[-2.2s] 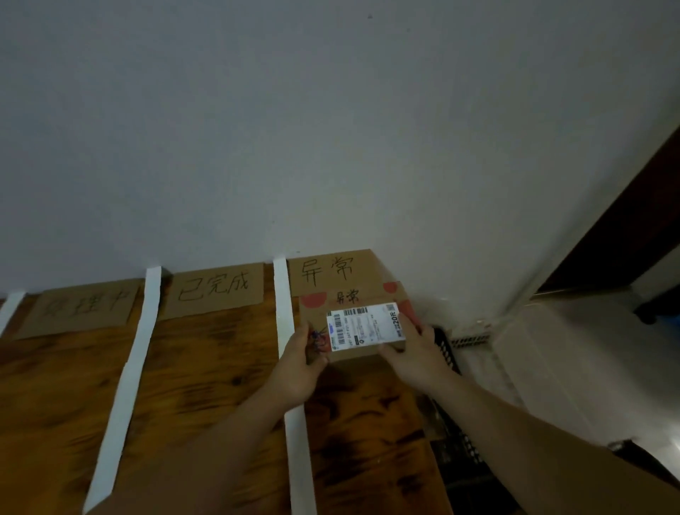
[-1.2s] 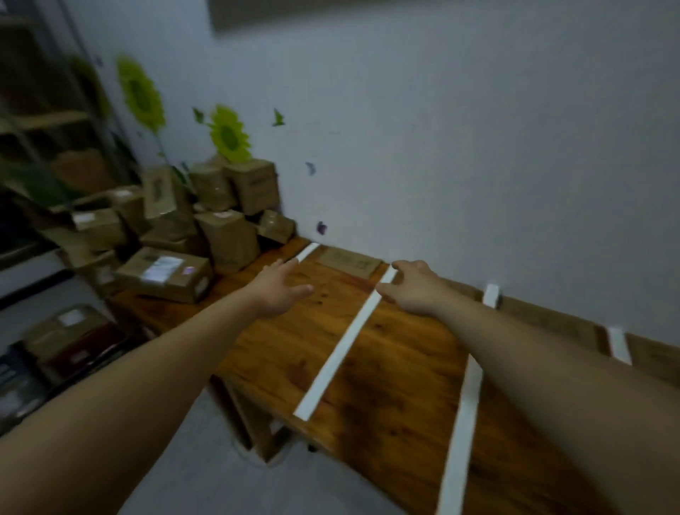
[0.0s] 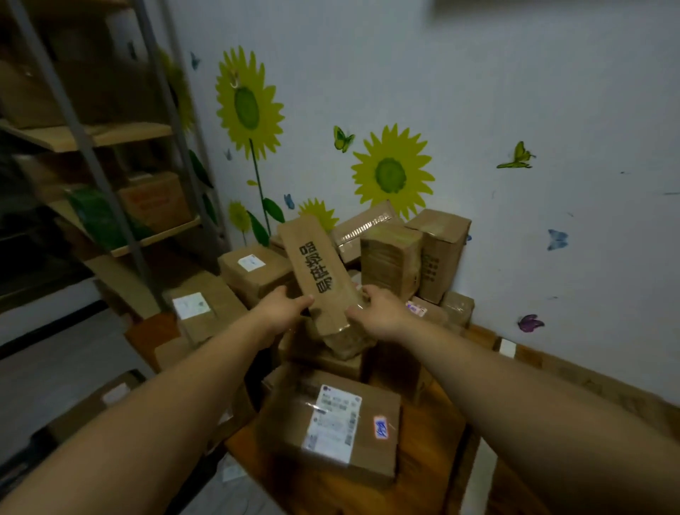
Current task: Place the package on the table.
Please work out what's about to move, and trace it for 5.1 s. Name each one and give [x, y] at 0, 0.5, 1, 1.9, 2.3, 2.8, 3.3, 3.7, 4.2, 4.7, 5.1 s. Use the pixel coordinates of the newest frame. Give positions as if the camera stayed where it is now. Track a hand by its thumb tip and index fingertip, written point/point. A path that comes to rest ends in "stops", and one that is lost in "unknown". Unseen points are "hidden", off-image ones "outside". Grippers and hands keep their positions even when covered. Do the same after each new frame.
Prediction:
long narrow cardboard box: [324, 282] [319, 271] [395, 258] [634, 410] outside hidden hidden hidden hidden hidden hidden
left hand: [312, 295]/[287, 289] [319, 290]/[320, 277] [379, 284]/[395, 273] [570, 481]/[542, 376] outside unknown
right hand: [344, 306]/[358, 284] [330, 296]/[346, 279] [395, 329]/[455, 243] outside/[664, 447] unknown

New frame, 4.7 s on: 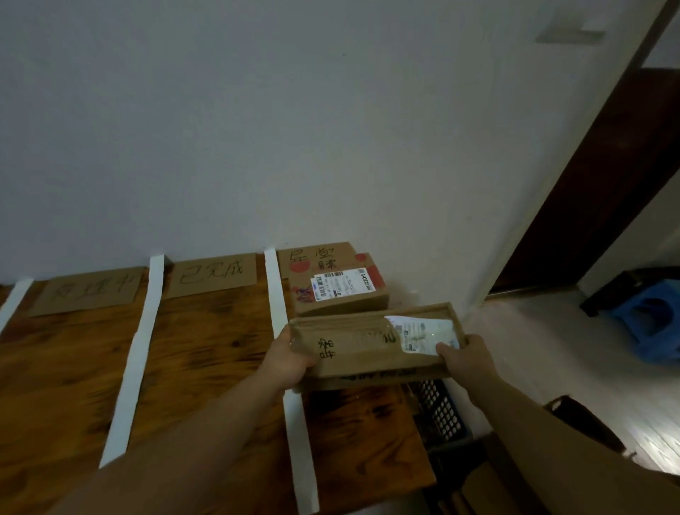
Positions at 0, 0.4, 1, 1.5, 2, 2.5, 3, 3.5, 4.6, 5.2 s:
flat cardboard box with label and sticker: outside outside outside outside outside outside outside outside outside [43, 404]
left hand: [317, 358]/[308, 323] [321, 351]/[318, 326] [203, 320]/[171, 298] outside unknown
right hand: [436, 345]/[455, 341] [423, 333]/[433, 327] [303, 289]/[312, 265] outside outside outside outside outside outside [105, 413]/[158, 383]

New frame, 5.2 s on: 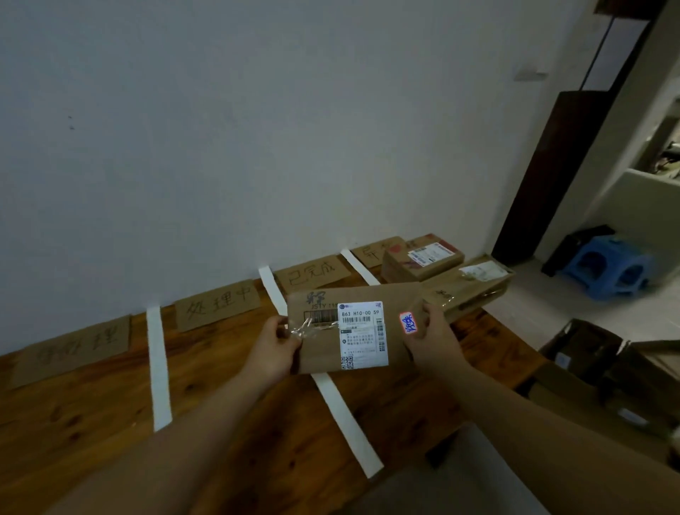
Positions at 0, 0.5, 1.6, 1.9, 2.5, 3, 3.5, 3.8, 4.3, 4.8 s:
flat cardboard box with label and sticker: [357, 328] [344, 302] [451, 258] [511, 313] [504, 324] stops
left hand: [299, 332]/[291, 314] [301, 308]/[290, 297] [439, 281]/[412, 261] [509, 331]/[477, 309] [511, 341]/[482, 318] [479, 320]/[439, 310] outside outside unknown
right hand: [406, 320]/[420, 302] [381, 307]/[395, 270] [492, 256]/[493, 223] [549, 306]/[539, 291] [539, 325]/[524, 301] [507, 289]/[488, 267] [364, 391]/[329, 346] outside/[89, 480] outside outside

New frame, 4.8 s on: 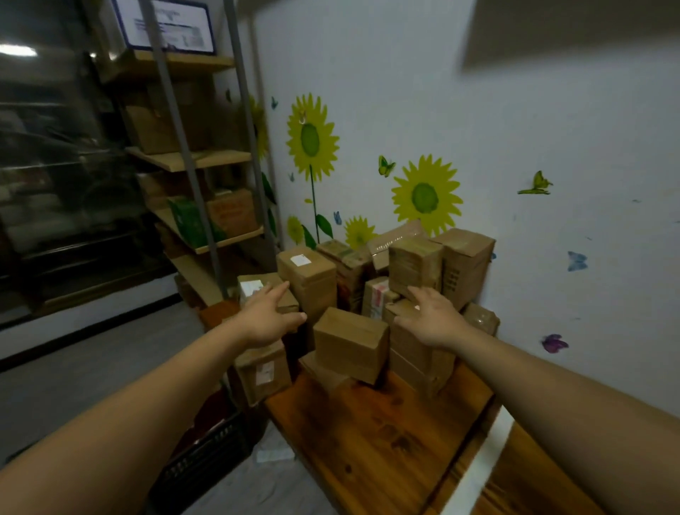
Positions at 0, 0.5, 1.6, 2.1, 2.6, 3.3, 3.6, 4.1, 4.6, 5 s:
small taped box with torn label: [415, 267] [413, 267] [402, 260] [440, 299] outside hidden hidden outside outside outside
left hand: [306, 311]/[287, 276] [371, 252]/[368, 234] [361, 266]/[367, 242] [381, 288]/[396, 262] outside unknown
right hand: [391, 315]/[408, 283] [412, 255]/[426, 249] [383, 266]/[418, 242] [413, 301]/[461, 267] unknown

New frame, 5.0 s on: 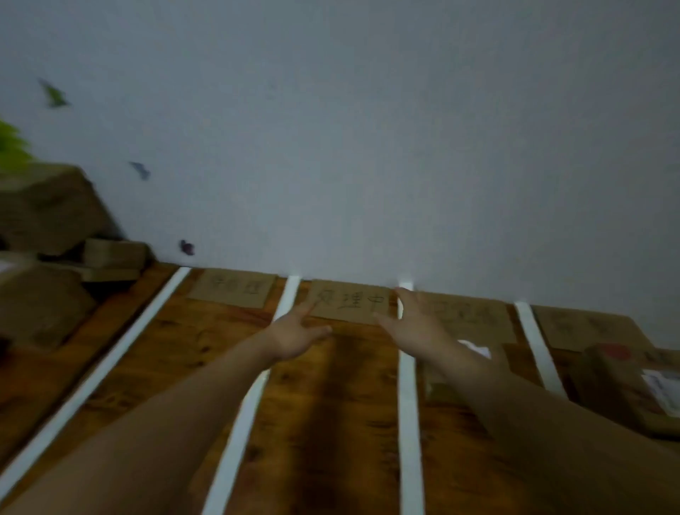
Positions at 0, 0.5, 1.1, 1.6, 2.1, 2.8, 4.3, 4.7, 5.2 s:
medium cardboard box with sticker on its end: [37, 303] [37, 303] [37, 303] [66, 305] [3, 310] outside [312, 372] [293, 363] [277, 370]
left hand: [333, 324]/[319, 296] outside outside outside outside outside [272, 400]/[286, 349] [254, 391]/[265, 346] [165, 340]/[162, 303]
right hand: [373, 309]/[393, 285] outside outside [8, 297]/[61, 279] outside outside [307, 399]/[327, 374] [302, 394]/[312, 360] [200, 326]/[225, 299]

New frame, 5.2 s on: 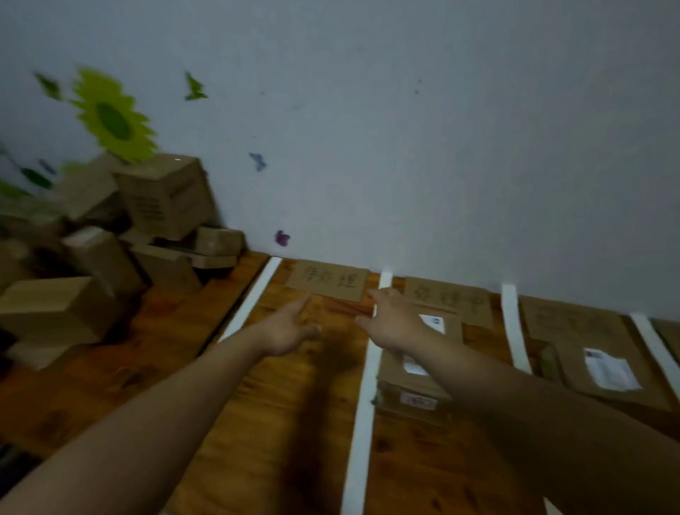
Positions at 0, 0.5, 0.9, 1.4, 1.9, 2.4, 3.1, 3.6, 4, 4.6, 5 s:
tall cardboard box with red-logo label: outside outside outside outside outside outside [76, 178] [283, 215] [300, 278] [255, 342] [300, 342]
left hand: [323, 325]/[307, 290] outside outside outside outside outside [20, 259]/[32, 209] [223, 270]/[227, 233] [255, 285]/[267, 266] [209, 364]/[220, 333] [251, 373]/[266, 333]
right hand: [355, 314]/[366, 289] [24, 336]/[66, 297] outside outside outside outside [20, 276]/[90, 228] [249, 290]/[303, 259] [287, 300]/[309, 278] [250, 374]/[276, 346] [291, 381]/[317, 353]

